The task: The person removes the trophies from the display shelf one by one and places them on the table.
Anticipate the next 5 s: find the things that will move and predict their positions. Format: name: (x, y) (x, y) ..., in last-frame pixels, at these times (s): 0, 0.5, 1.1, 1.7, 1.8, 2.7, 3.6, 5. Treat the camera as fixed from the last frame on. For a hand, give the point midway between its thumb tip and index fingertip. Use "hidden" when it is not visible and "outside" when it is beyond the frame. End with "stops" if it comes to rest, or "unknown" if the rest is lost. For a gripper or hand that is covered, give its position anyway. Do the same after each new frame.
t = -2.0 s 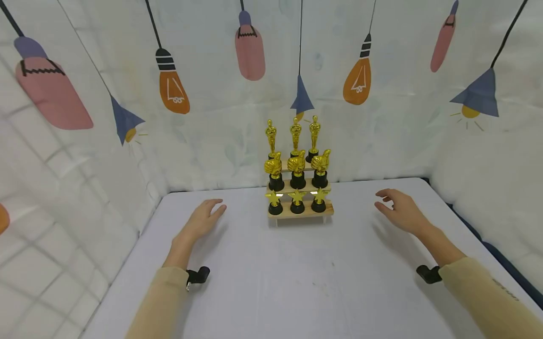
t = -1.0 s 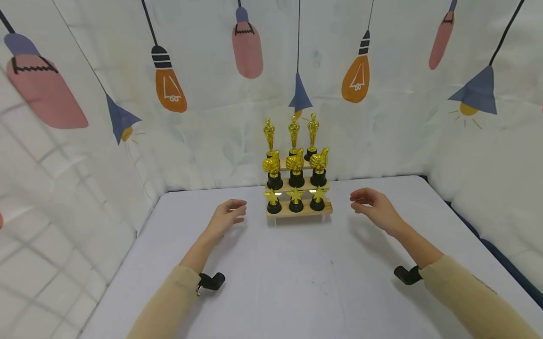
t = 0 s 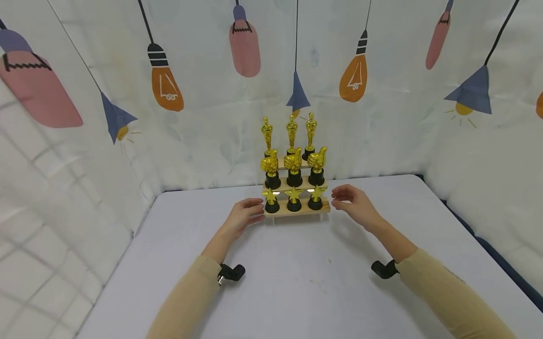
gold star trophy: (316, 198) (316, 198) (315, 197) (315, 198) (315, 198) (312, 206) (296, 219) (276, 232)
right hand: (326, 198) (319, 201) (312, 202) (309, 202) (309, 203) (306, 210) (288, 225) (269, 240)

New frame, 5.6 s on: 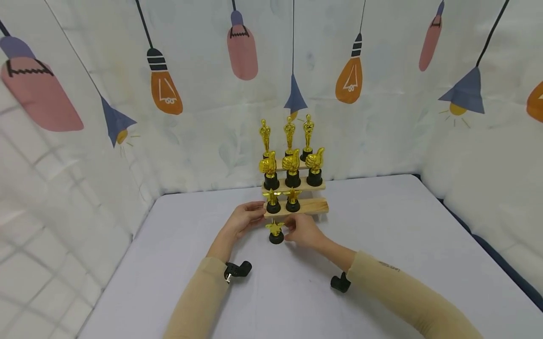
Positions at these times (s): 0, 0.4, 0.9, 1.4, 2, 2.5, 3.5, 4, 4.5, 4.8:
gold star trophy: (293, 201) (293, 201) (292, 201) (292, 201) (292, 201) (296, 201) (301, 213) (299, 226) (298, 230) (298, 230)
right hand: (275, 235) (286, 220) (290, 204) (287, 205) (286, 205) (289, 207) (294, 219) (292, 231) stops

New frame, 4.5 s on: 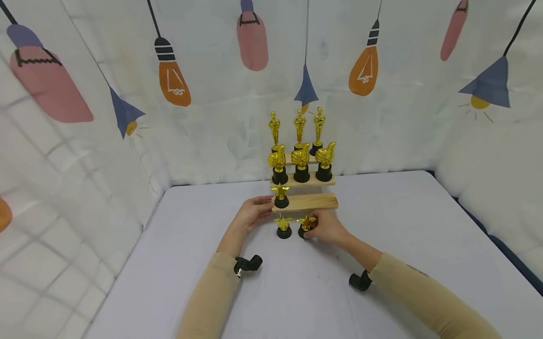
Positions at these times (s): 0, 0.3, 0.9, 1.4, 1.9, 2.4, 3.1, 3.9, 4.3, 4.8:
right hand: (298, 231) (298, 231) (299, 231) (308, 227) (303, 207) (291, 199) (279, 199) (275, 202) stops

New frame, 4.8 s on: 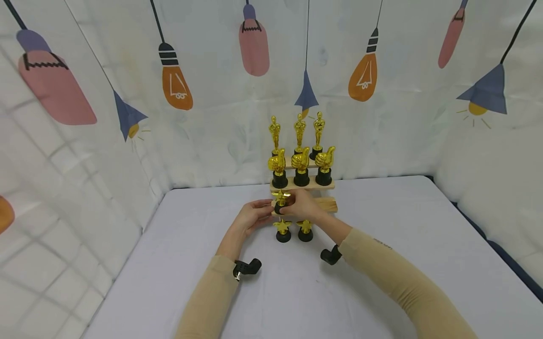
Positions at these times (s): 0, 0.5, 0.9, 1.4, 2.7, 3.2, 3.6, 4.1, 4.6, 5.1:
gold star trophy: (281, 202) (285, 203) (289, 202) (299, 202) (329, 214) (329, 226) stops
right hand: (273, 207) (276, 205) (281, 204) (291, 204) (323, 218) (323, 231) (321, 235) (321, 232) (322, 232) (333, 216)

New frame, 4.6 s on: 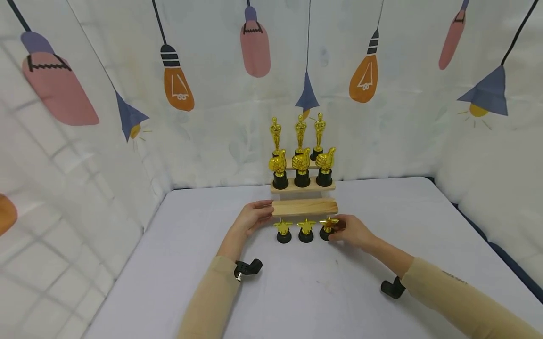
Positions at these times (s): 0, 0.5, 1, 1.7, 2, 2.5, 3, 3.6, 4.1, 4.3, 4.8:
right hand: (322, 233) (334, 216) (335, 191) (326, 177) (324, 175) (321, 173) (319, 172) (318, 173) (320, 175) (321, 176) (322, 181)

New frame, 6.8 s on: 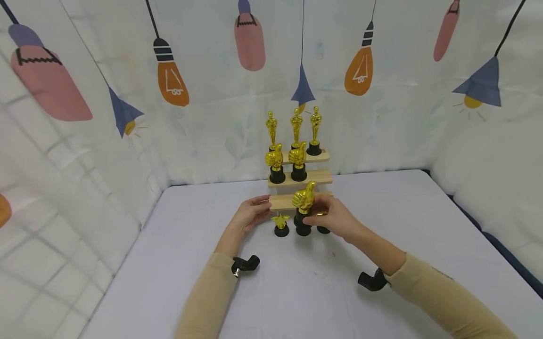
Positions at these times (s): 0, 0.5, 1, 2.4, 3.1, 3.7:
gold thumbs-up trophy: (304, 204) (295, 221) (288, 231) (281, 237) stops
right hand: (297, 214) (288, 230) (281, 242) (274, 245) (285, 246) (295, 231)

